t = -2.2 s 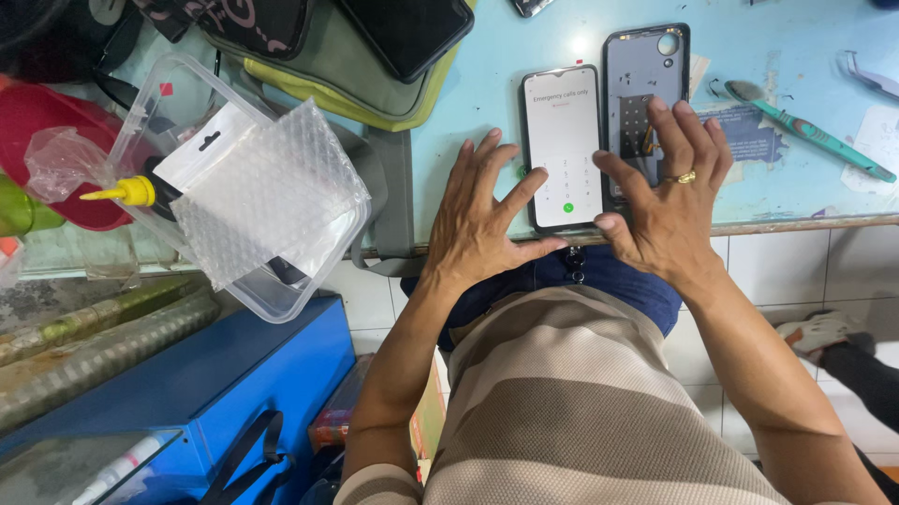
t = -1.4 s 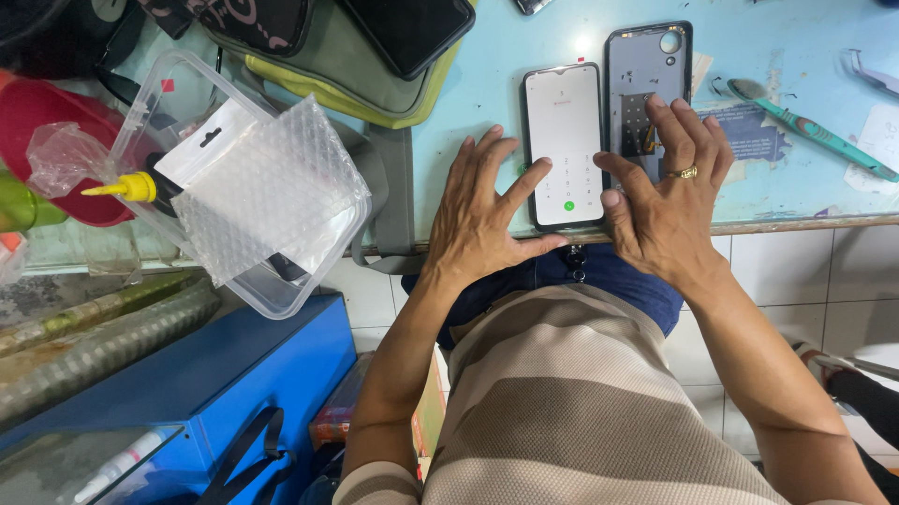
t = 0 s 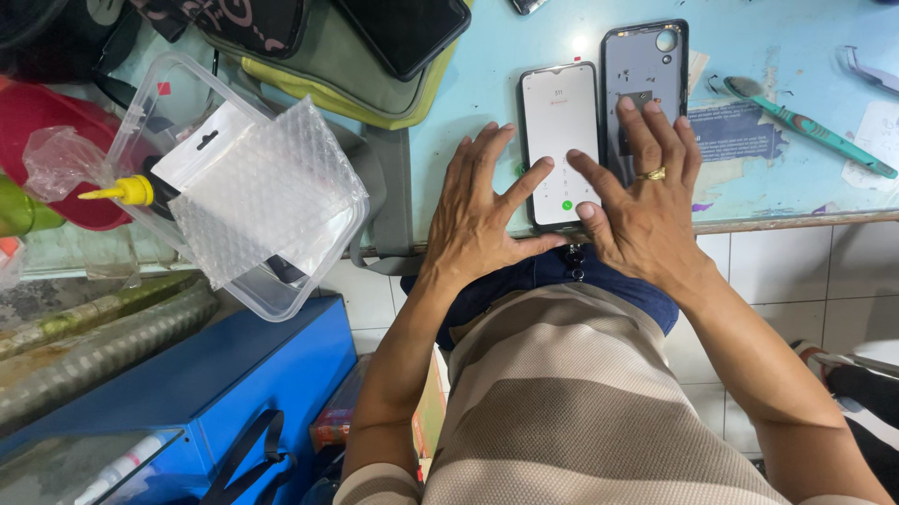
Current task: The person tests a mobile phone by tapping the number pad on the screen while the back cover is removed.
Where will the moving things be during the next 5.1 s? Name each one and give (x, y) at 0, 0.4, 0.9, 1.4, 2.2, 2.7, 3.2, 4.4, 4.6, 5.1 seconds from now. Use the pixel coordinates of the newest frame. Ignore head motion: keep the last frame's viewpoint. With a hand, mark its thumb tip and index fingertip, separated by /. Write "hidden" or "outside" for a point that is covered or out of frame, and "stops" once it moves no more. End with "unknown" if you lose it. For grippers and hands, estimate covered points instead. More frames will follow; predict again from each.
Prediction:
left hand: (560, 247)/(553, 160) (559, 250)/(553, 165) (558, 252)/(551, 163) (562, 251)/(558, 175) (557, 249)/(550, 191) (559, 247)/(543, 168) (557, 247)/(539, 154) stops
right hand: (577, 203)/(571, 157) (596, 190)/(594, 154) (596, 192)/(594, 156) (581, 208)/(577, 170) (581, 234)/(572, 201) (626, 207)/(616, 178) (609, 241)/(587, 208) stops

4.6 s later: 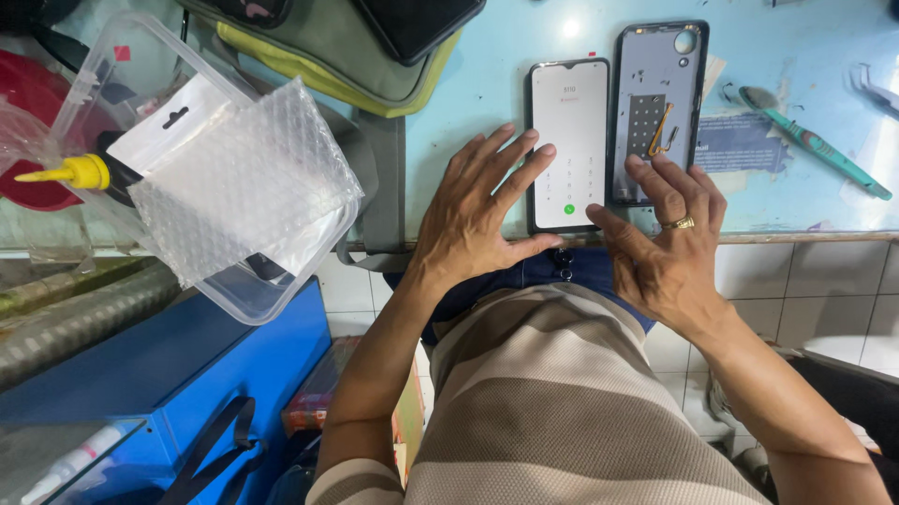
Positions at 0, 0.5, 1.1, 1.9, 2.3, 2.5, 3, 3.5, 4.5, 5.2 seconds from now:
smartphone with red film tab: (569, 144) (569, 144) (569, 144) (569, 144) (569, 144) (568, 151) (568, 184) (571, 231) (549, 135) (562, 153)
left hand: (557, 249)/(548, 148) (554, 249)/(546, 149) (554, 246)/(548, 149) (553, 245)/(546, 147) (563, 196)/(534, 102) (579, 109)/(569, 34) (596, 142)/(580, 68) (597, 202)/(588, 125) (478, 114)/(590, 134) (492, 128)/(598, 156)
right hand: (614, 240)/(590, 209) (614, 239)/(589, 208) (609, 247)/(589, 212) (611, 233)/(593, 209) (612, 255)/(610, 243) (567, 282)/(551, 266) (552, 284)/(541, 271) (543, 316)/(542, 263) (624, 211)/(665, 144) (573, 236)/(586, 138)

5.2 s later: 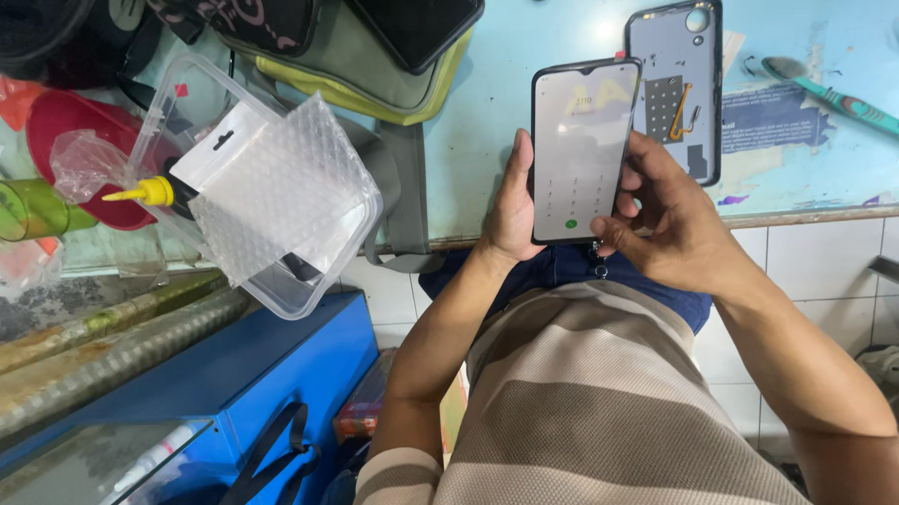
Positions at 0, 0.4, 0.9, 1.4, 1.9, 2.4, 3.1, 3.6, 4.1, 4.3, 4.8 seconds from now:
smartphone with red film tab: (580, 151) (582, 151) (590, 154) (589, 156) (600, 162) (577, 158) (572, 148) (575, 149) (574, 148) (577, 145) (585, 148)
left hand: (509, 133)/(614, 151) (512, 136)/(616, 156) (529, 142)/(597, 132) (527, 141)/(601, 136) (540, 146)/(627, 162) (507, 133)/(614, 144) (507, 127)/(608, 133) (508, 133)/(609, 144) (511, 135)/(608, 144) (516, 133)/(610, 145) (561, 192)/(616, 153)
right hand: (594, 230)/(601, 135) (594, 233)/(604, 136) (562, 209)/(585, 110) (606, 154)/(658, 46) (586, 119)/(597, 91) (664, 109)/(660, 84) (640, 191)/(657, 152) (579, 270)/(568, 250) (586, 293)/(575, 269) (588, 265)/(622, 212) (577, 273)/(617, 191)

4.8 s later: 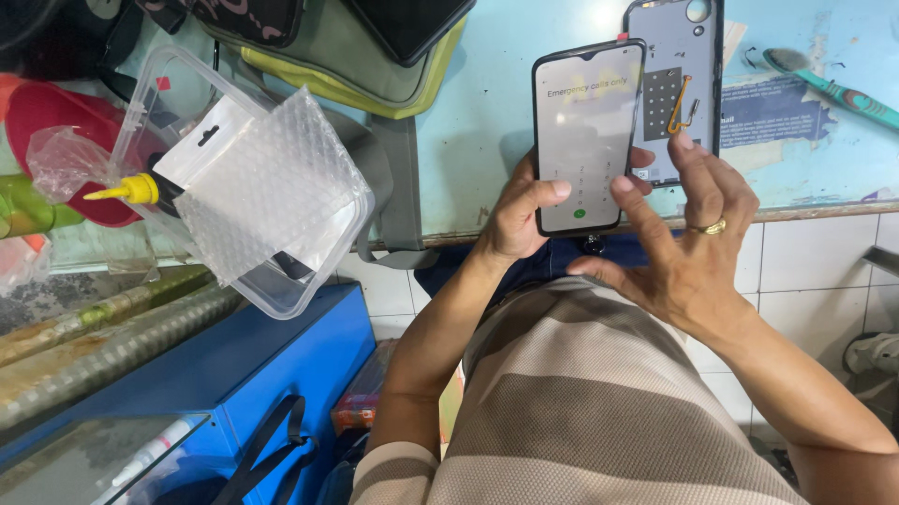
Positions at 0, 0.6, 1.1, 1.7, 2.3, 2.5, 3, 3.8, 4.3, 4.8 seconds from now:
smartphone with red film tab: (584, 140) (591, 142) (585, 143) (585, 144) (585, 145) (587, 145) (580, 148) (573, 148) stops
left hand: (560, 187)/(616, 146) (559, 205)/(608, 144) (523, 149)/(613, 144) (549, 199)/(615, 143) (556, 191)/(618, 138) (557, 200)/(616, 140) (560, 189)/(615, 146) (552, 190)/(608, 142) (548, 188)/(591, 155) (546, 190)/(586, 154)

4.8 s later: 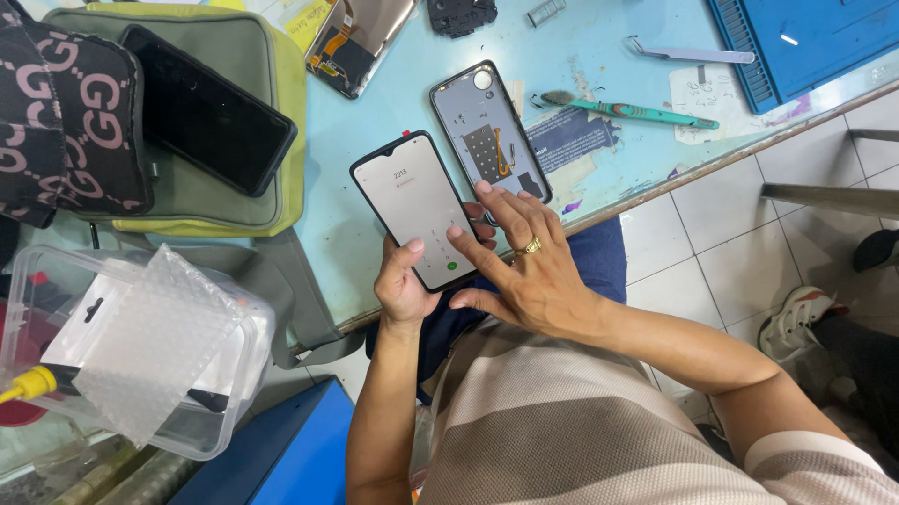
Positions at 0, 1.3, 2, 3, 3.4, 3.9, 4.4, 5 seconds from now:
smartphone with red film tab: (419, 212) (409, 206) (422, 203) (421, 204) (424, 204) (440, 197) (445, 197) (434, 193)
left hand: (412, 249)/(436, 207) (410, 255)/(420, 192) (379, 220)/(448, 186) (362, 225)/(448, 196) (364, 224)/(447, 194) (393, 216)/(438, 184) (398, 214)/(444, 183) (388, 208)/(452, 186)
right hand: (451, 306)/(452, 229) (458, 309)/(456, 237) (468, 272)/(464, 223) (489, 264)/(456, 255) (489, 263)/(457, 255) (440, 217)/(394, 197) (467, 225)/(427, 209) (426, 199)/(421, 151)

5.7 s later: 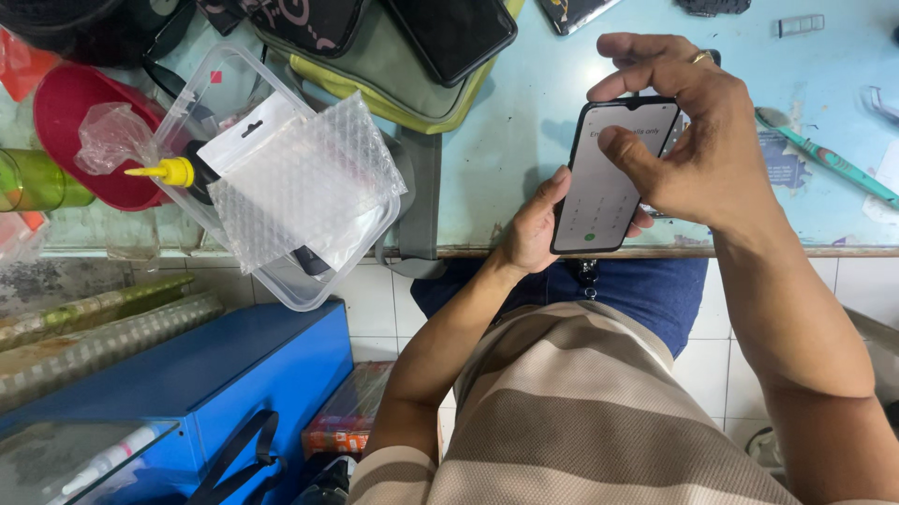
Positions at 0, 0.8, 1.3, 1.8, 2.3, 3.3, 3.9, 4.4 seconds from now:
smartphone with red film tab: (608, 175) (595, 167) (598, 166) (596, 166) (604, 162) (599, 179) (595, 191) (584, 168)
left hand: (559, 170)/(631, 171) (541, 156)/(623, 168) (542, 155)/(624, 161) (540, 156)/(622, 160) (558, 184)/(617, 161) (549, 204)/(608, 171) (540, 198)/(607, 184) (531, 162)/(608, 158)
right hand: (612, 143)/(606, 103) (673, 238)/(684, 225) (647, 254)/(639, 240) (622, 272)/(606, 247) (651, 224)/(689, 187) (681, 114)/(674, 100) (675, 115)/(676, 116) (690, 104)/(722, 80)

